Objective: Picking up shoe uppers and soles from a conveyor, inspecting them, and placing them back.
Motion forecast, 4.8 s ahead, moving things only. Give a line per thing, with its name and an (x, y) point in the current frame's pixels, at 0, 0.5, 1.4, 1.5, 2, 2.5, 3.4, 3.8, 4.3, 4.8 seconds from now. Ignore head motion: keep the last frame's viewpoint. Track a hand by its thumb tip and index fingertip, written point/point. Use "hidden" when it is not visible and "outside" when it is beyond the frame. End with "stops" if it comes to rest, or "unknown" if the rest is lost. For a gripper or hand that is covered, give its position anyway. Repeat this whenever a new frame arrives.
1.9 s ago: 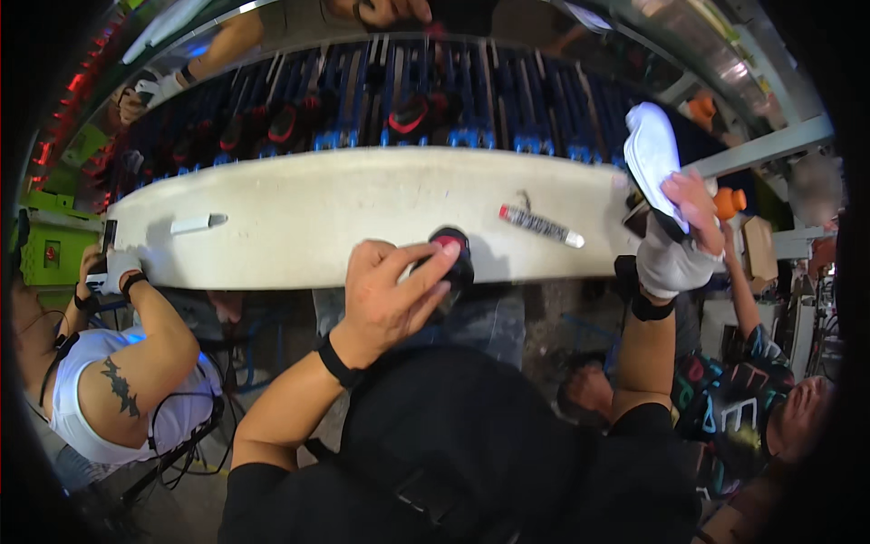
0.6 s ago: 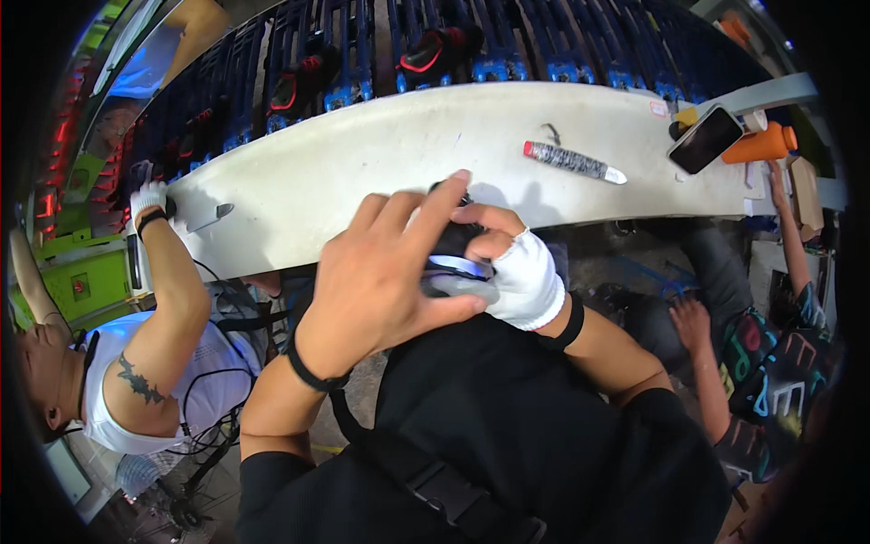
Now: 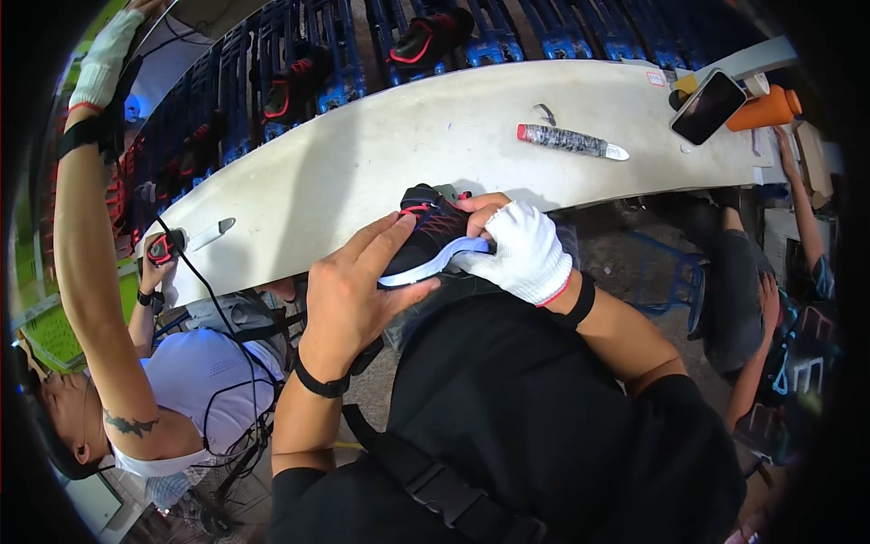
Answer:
black shoe upper with red laces: (428, 231) (515, 198) (511, 210) (469, 202) (452, 156) (538, 144) (439, 237) (430, 234) hidden hidden
white shoe sole: (438, 262) (532, 224) (524, 242) (500, 223) (503, 138) (565, 131) (453, 272) (442, 264) hidden hidden
black shoe upper with red laces: (428, 38) (428, 38) (428, 38) (428, 38) (428, 38) (428, 38) (428, 38) (428, 38) (428, 38) (482, 40)
left hand: (430, 282)/(409, 222) (484, 250)/(461, 226) (423, 252)/(426, 210) (415, 260)/(382, 206) (432, 210)/(392, 145) (499, 199)/(459, 139) (440, 311)/(397, 224) (424, 308)/(385, 247) (418, 166)/(418, 171) (429, 169)/(422, 170)
right hand: (464, 261)/(473, 232) (479, 271)/(496, 192) (574, 209)/(547, 182) (524, 148)/(495, 150) (475, 100)/(452, 90) (540, 92)/(479, 70) (462, 265)/(453, 202) (451, 271)/(468, 191) unknown

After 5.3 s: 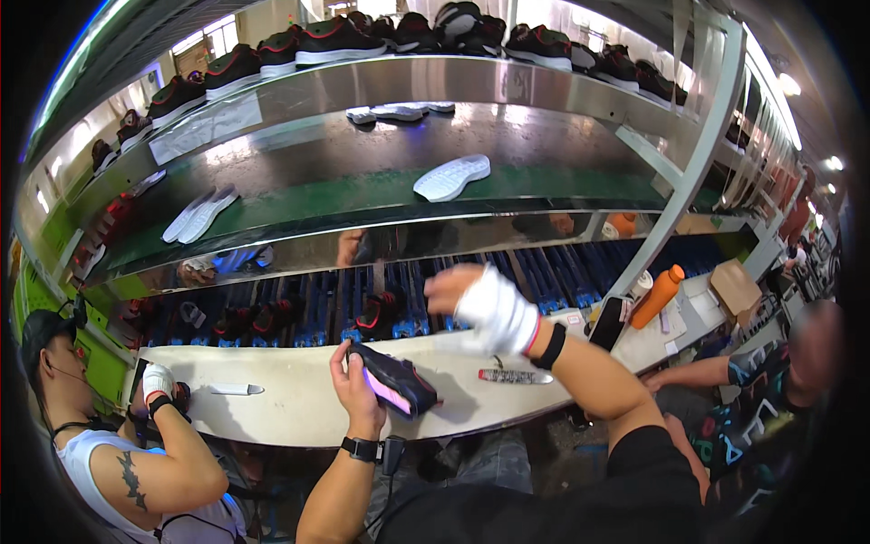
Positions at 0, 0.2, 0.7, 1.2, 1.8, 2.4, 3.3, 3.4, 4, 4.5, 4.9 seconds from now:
black shoe upper with red laces: (394, 379) (411, 395) (429, 415) (435, 417) (429, 416) (400, 428) (437, 423) (437, 423) (441, 427) (447, 427) (404, 419)
white shoe sole: (451, 177) (446, 179) (500, 297) (435, 439) (429, 429) (407, 438) (432, 446) (431, 446) (440, 449) (448, 445) (428, 412)
left hand: (355, 354)/(351, 340) (422, 390)/(395, 368) (423, 440)/(420, 413) (438, 454)/(417, 445) (427, 446)/(401, 442) (405, 459)/(383, 415) (456, 458)/(437, 448) (456, 460)/(438, 450) (456, 468)/(434, 446) (429, 451)/(430, 425) (414, 444)/(398, 396)
right hand: (443, 341)/(434, 306) (432, 228)/(441, 211) (507, 324)/(523, 307) (443, 461)/(462, 441) (438, 450)/(463, 434) (423, 456)/(433, 440) (435, 475)/(446, 420) (435, 476)/(445, 421) (455, 455)/(449, 438) (482, 410)/(480, 424) (449, 384)/(440, 375)

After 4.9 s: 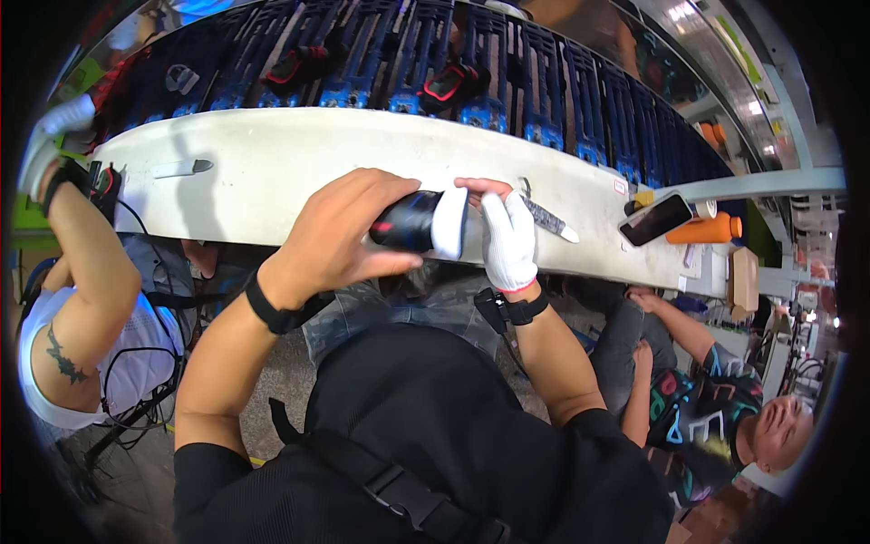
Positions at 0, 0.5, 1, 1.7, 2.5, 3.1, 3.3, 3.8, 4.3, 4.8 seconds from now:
black shoe upper with red laces: (408, 222) (391, 179) (484, 185) (434, 233) (390, 234) hidden hidden hidden hidden hidden
white shoe sole: (451, 224) (444, 177) (515, 179) (434, 274) (390, 270) hidden hidden hidden hidden hidden
black shoe upper with red laces: (454, 84) (454, 84) (454, 84) (454, 84) (454, 84) (454, 84) (454, 84) (515, 104) (368, 178) (472, 234)
left hand: (411, 262)/(413, 187) (394, 207)/(382, 147) (483, 216)/(468, 165) (410, 304)/(452, 206) (381, 292)/(369, 229) (405, 205)/(394, 193) (404, 200)/(394, 189) (431, 194)/(419, 189) (376, 150)/(345, 117) (479, 254)/(505, 226)
right hand: (479, 193)/(468, 177) (480, 140)/(458, 118) (542, 157)/(506, 137) (438, 275)/(470, 245) (449, 207)/(429, 187) unknown

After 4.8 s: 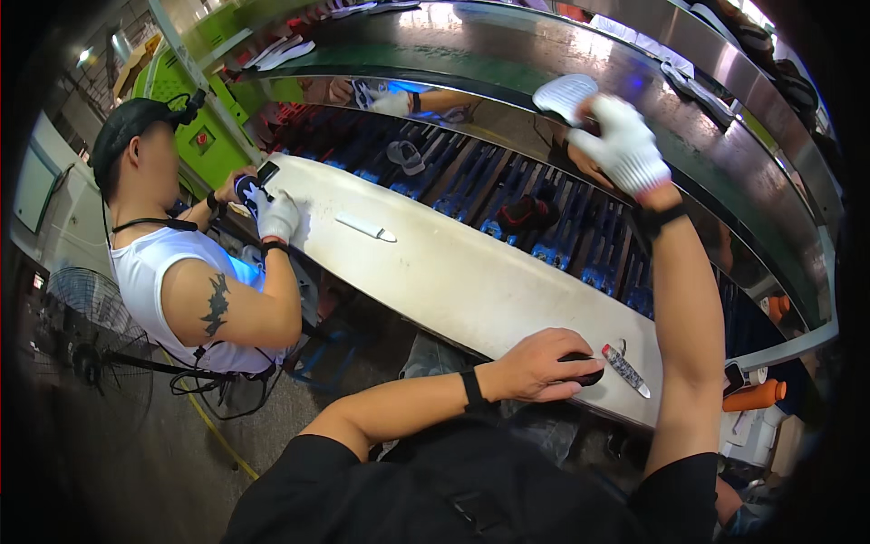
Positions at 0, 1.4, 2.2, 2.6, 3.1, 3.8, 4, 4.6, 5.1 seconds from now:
black shoe upper with red laces: (578, 366) (552, 360) (516, 349) (567, 372) (557, 375) (552, 384) (551, 378) (535, 364) (532, 309)
white shoe sole: (564, 95) (551, 380) (517, 367) (569, 379) (550, 391) (543, 404) (541, 397) (559, 379) (570, 317)
left hand: (575, 384)/(600, 366) (533, 388)/(518, 373) (500, 384)/(509, 329) (539, 396)/(548, 366) (551, 417)/(544, 396) (524, 435)/(528, 401) (523, 428)/(522, 393) (525, 380)/(551, 346) (530, 335)/(531, 288)
right hand: (575, 132)/(584, 116) (538, 399)/(563, 394) (512, 385)/(531, 379) (536, 419)/(582, 356) (516, 421)/(557, 379) (544, 417)/(549, 404) (547, 398)/(548, 393) (607, 347)/(603, 336) (561, 298)/(566, 288)

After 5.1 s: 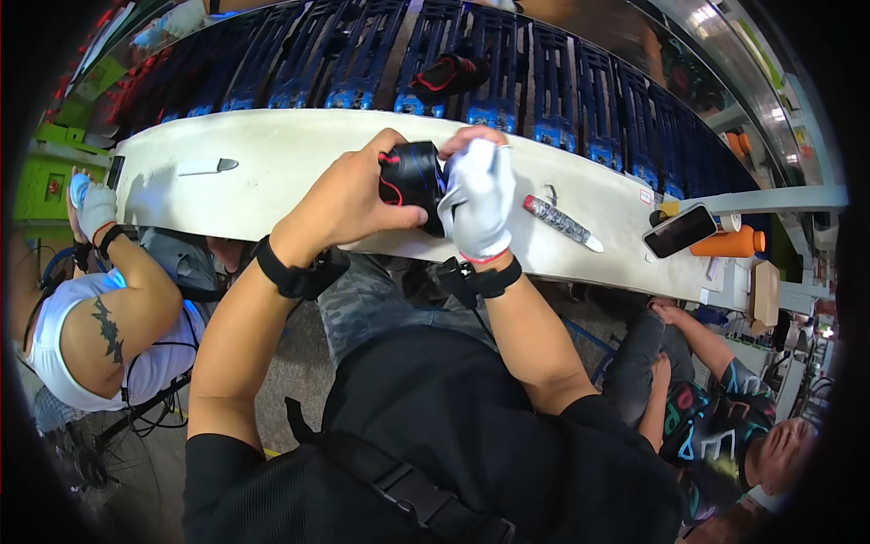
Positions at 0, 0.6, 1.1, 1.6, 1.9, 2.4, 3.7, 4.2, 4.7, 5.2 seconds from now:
black shoe upper with red laces: (412, 184) (493, 188) (495, 227) (386, 241) (379, 245) (405, 241) hidden hidden hidden hidden
white shoe sole: (462, 184) (521, 183) (520, 227) (380, 281) (378, 279) (405, 279) hidden hidden hidden hidden
black shoe upper with red laces: (449, 75) (449, 75) (449, 75) (449, 75) (449, 75) (449, 75) (490, 90) (495, 91) (372, 164) (341, 181)
left hand: (420, 218)/(405, 157) (486, 219)/(471, 165) (472, 254)/(493, 196) (386, 294)/(368, 229) (374, 295)/(350, 248) (412, 306)/(370, 210) (481, 117)/(463, 93) (493, 93)/(477, 86) (351, 169)/(343, 159) (337, 211)/(312, 178)
right hand: (448, 158)/(452, 143) (532, 165)/(517, 144) (518, 220)/(519, 204) (405, 281)/(428, 270) (393, 266)/(416, 215) (419, 320)/(447, 210) unknown

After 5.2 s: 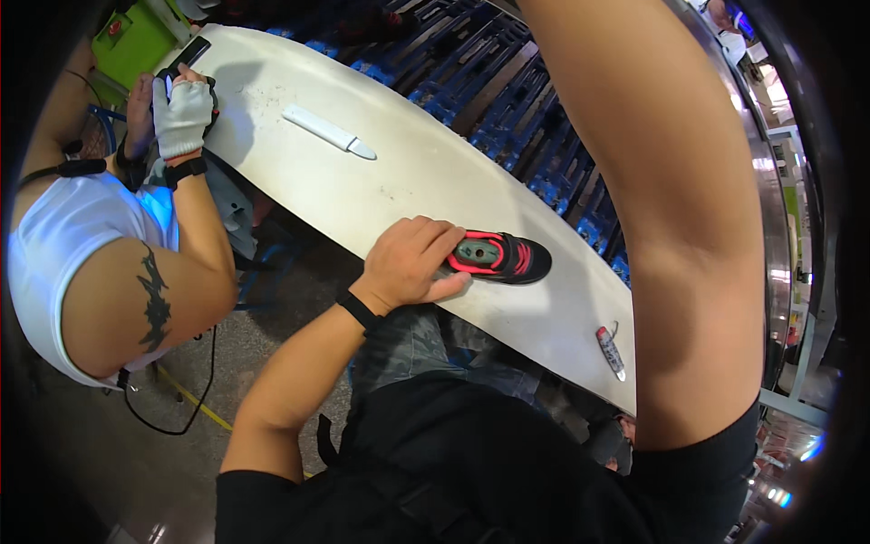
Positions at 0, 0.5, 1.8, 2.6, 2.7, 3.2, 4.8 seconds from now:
black shoe upper with red laces: (492, 257) (497, 271) (580, 352) (527, 323) (524, 319) (581, 344) (575, 364)
white shoe sole: outside outside (566, 352) (576, 354) (575, 354) (606, 367) (546, 386)
left hand: (461, 273)/(458, 231) (472, 280)/(466, 240) (556, 341)/(587, 318) (475, 362)/(494, 367) (472, 359)/(493, 364) (540, 357)/(571, 360) (533, 387)/(525, 370)
right hand: outside outside (560, 381)/(569, 374) (564, 382)/(579, 377) (563, 382)/(578, 378) (589, 383)/(603, 376) (523, 383)/(555, 385)

